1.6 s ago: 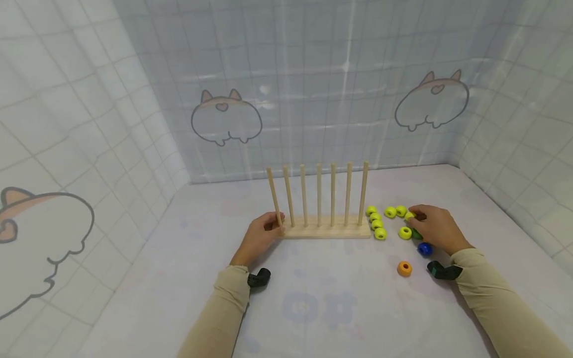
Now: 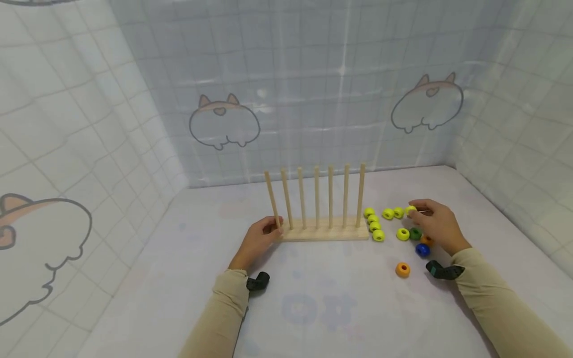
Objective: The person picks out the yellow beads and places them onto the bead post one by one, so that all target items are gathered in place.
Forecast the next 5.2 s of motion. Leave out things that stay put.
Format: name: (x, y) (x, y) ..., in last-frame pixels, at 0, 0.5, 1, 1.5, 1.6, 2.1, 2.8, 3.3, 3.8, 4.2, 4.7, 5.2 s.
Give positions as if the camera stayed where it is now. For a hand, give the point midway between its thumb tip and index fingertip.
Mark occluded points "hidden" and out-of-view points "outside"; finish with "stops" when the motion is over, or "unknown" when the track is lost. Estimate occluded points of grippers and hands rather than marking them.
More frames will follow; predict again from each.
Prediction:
yellow bead: (410, 211) (409, 211) (407, 211) (405, 210) (404, 210) (396, 202) (387, 195) (381, 190) (379, 185) (375, 184) (371, 180) (367, 175)
right hand: (404, 208) (403, 209) (401, 208) (398, 208) (397, 209) (390, 202) (381, 192) (375, 187) (372, 183) (368, 181) (365, 178) (359, 172)

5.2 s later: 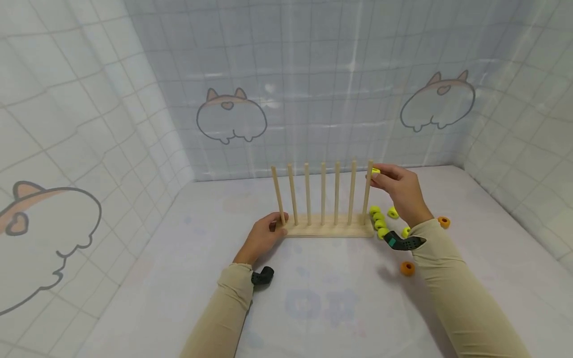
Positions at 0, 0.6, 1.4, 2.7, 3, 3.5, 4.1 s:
yellow bead: (374, 173) (376, 166) (377, 160) (374, 154) stops
right hand: (366, 170) (367, 165) (369, 157) (366, 150) stops

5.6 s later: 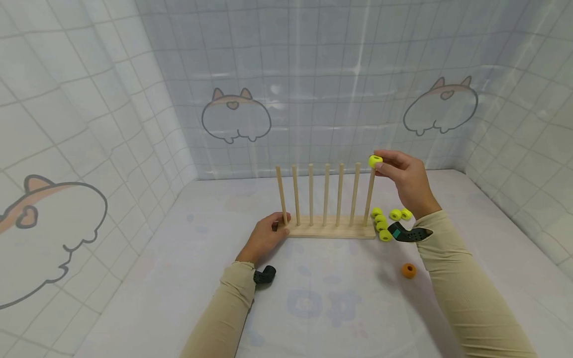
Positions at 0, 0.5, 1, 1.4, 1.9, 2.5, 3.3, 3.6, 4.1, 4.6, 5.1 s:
yellow bead: (375, 161) (372, 169) (365, 222) stops
right hand: (368, 159) (369, 160) (375, 167) (387, 179) (401, 193) (405, 210) (403, 225) (404, 227) (402, 231) stops

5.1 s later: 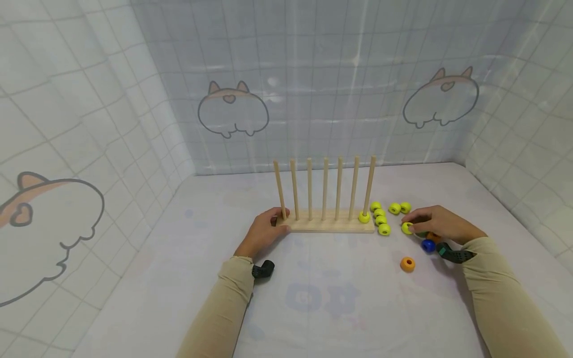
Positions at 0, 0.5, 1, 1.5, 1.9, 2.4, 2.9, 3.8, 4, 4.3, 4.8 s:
yellow bead: (406, 228) (407, 225) (409, 218) (409, 214) (410, 210) (410, 209) (408, 207) (405, 206) (404, 206) (402, 205) (399, 204)
right hand: (399, 226) (399, 222) (401, 215) (404, 209) (404, 207) (404, 204) (403, 204) (398, 204) (397, 204) (395, 204) (391, 202)

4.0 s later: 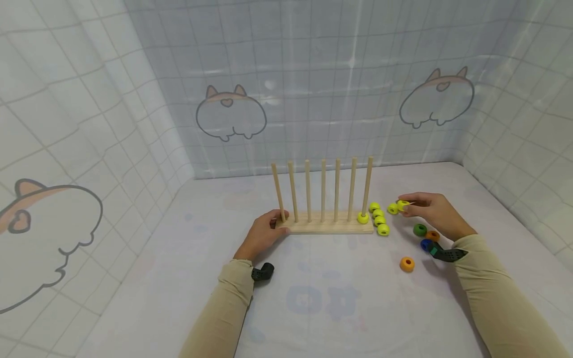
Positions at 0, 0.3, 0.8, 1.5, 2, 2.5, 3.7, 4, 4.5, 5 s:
yellow bead: (402, 206) (400, 205) (397, 204) (396, 196) (391, 188) (385, 175) (376, 159) (376, 155) (375, 150) (373, 151)
right hand: (395, 204) (393, 204) (389, 203) (388, 193) (384, 185) (378, 173) (369, 155) (369, 152) (369, 147) (367, 147)

